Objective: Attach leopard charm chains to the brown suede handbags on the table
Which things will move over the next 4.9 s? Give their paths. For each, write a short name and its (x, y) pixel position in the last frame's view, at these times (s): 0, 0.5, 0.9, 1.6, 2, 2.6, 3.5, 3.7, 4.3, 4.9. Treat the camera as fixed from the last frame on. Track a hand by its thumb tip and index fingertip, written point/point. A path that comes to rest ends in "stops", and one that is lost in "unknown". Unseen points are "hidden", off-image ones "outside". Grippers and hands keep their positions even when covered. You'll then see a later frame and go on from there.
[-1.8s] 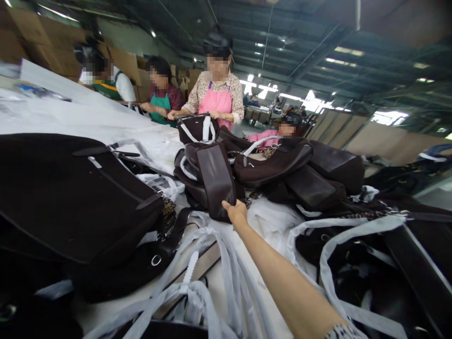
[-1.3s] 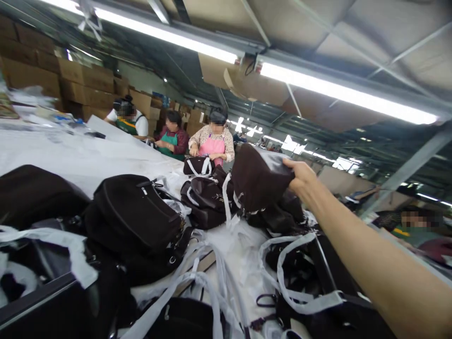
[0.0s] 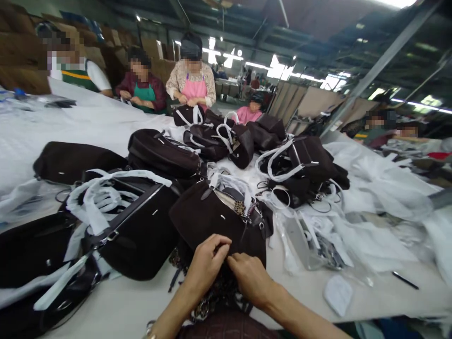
leopard charm with braided chain: (240, 211) (247, 216) (250, 218) (260, 222) (254, 228) (246, 237) (246, 237) (246, 237) (246, 237) (245, 244)
left hand: (229, 245)/(234, 245) (238, 231)/(244, 215) (244, 224)/(248, 217) (249, 226)/(256, 223) (253, 221)/(257, 223) (281, 265)/(281, 261) (287, 279)/(291, 284) (298, 281)/(298, 291) (271, 250)/(270, 261) (248, 224)/(246, 229)
right hand: (239, 271)/(229, 267) (235, 290)/(229, 279) (252, 253)/(247, 250) (269, 227)/(262, 226) (296, 254)/(291, 254) (296, 265)/(297, 262) (283, 250)/(283, 256) (289, 249)/(290, 253) (279, 259)/(278, 264) (258, 228)/(257, 233)

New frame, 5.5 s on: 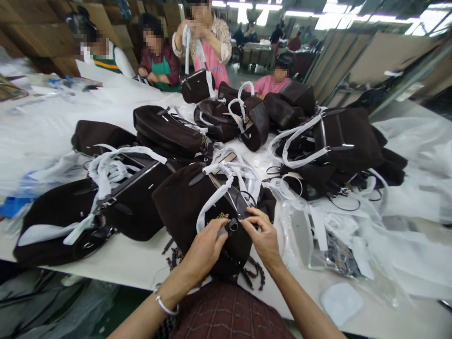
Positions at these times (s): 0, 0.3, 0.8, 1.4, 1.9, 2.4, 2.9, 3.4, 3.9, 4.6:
leopard charm with braided chain: (226, 228) (226, 231) (227, 221) (238, 223) (226, 234) (225, 238) (222, 235) (222, 233) stops
left hand: (223, 233)/(229, 221) (218, 195)/(211, 182) (253, 178)/(260, 169) (238, 225)/(240, 215) (234, 230)/(232, 226) (228, 225)/(230, 226) (228, 221)/(228, 223) (226, 221)/(226, 223) (223, 224)/(223, 220) (222, 226)/(221, 221)
right hand: (245, 220)/(245, 223) (244, 216)/(244, 219) (235, 217)/(235, 218) (249, 201)/(250, 204) (245, 228)/(245, 230) (236, 229)/(234, 231) (230, 223)/(228, 226) (228, 223)/(229, 221) (225, 224)/(224, 221) (226, 222)/(225, 223)

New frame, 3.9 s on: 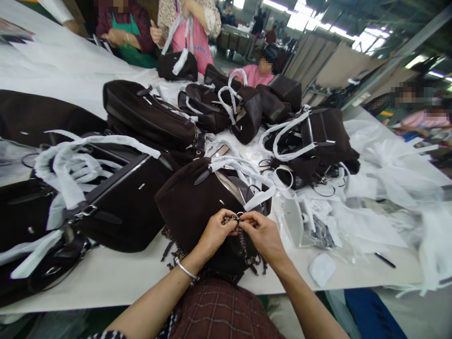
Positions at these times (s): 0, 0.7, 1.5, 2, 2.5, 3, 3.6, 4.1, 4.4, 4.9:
leopard charm with braided chain: (237, 231) (236, 231) (236, 237) (236, 234) (234, 236) (234, 240) (234, 236) (235, 237) (235, 240) (235, 236)

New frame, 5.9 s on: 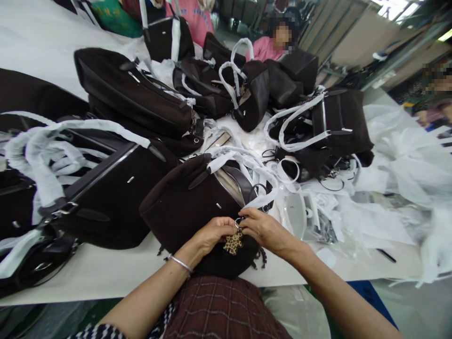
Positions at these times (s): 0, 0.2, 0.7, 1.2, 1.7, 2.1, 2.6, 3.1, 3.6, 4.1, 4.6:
leopard charm with braided chain: (233, 242) (235, 242) (230, 241) (230, 241) (233, 235) (235, 239) (239, 240) (241, 241) (242, 240) (240, 241) (241, 235)
left hand: (241, 231)/(237, 231) (241, 231)/(238, 230) (240, 227)/(236, 231) (239, 229)/(235, 230) (231, 219)/(233, 224) (223, 205)/(223, 210) (235, 211)/(241, 205) (240, 224)/(248, 210) (242, 222)/(247, 209) (251, 223)/(252, 226) (242, 214)/(246, 216)
right hand: (242, 228)/(239, 230) (240, 228)/(243, 232) (243, 231)/(242, 232) (242, 230)/(240, 233) (241, 227)/(238, 227) (240, 226)/(239, 226) (245, 229)/(242, 229) (248, 227)/(246, 233) (248, 226)/(245, 228) (255, 222)/(254, 227) (257, 220)/(255, 221)

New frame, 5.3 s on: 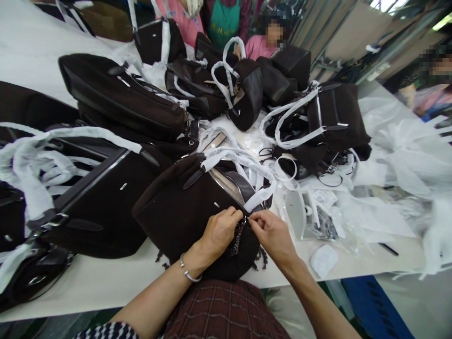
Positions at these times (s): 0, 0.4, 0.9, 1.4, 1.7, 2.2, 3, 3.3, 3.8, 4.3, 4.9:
left hand: (236, 219)/(239, 223) (241, 216)/(242, 220) (239, 214)/(242, 217) (236, 218)/(238, 222) (236, 218)/(239, 222) (238, 213)/(241, 218) (237, 214)/(241, 213) (241, 217)/(248, 219) (263, 235)/(262, 239) (257, 224)/(253, 230) (249, 214)/(248, 220)

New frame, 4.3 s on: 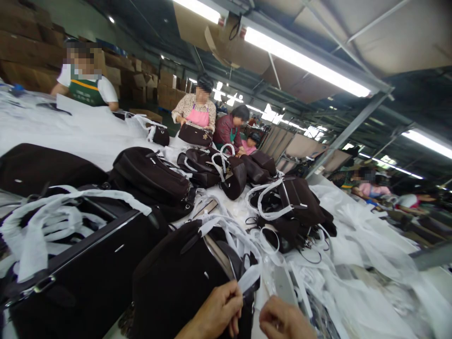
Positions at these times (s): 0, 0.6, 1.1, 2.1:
left hand: (245, 297)/(241, 306) (237, 283)/(237, 293) (237, 286)/(238, 292) (237, 292)/(238, 300)
right hand: (263, 314)/(262, 321) (250, 288)/(249, 281) (243, 287)/(242, 285) (240, 293)/(238, 293)

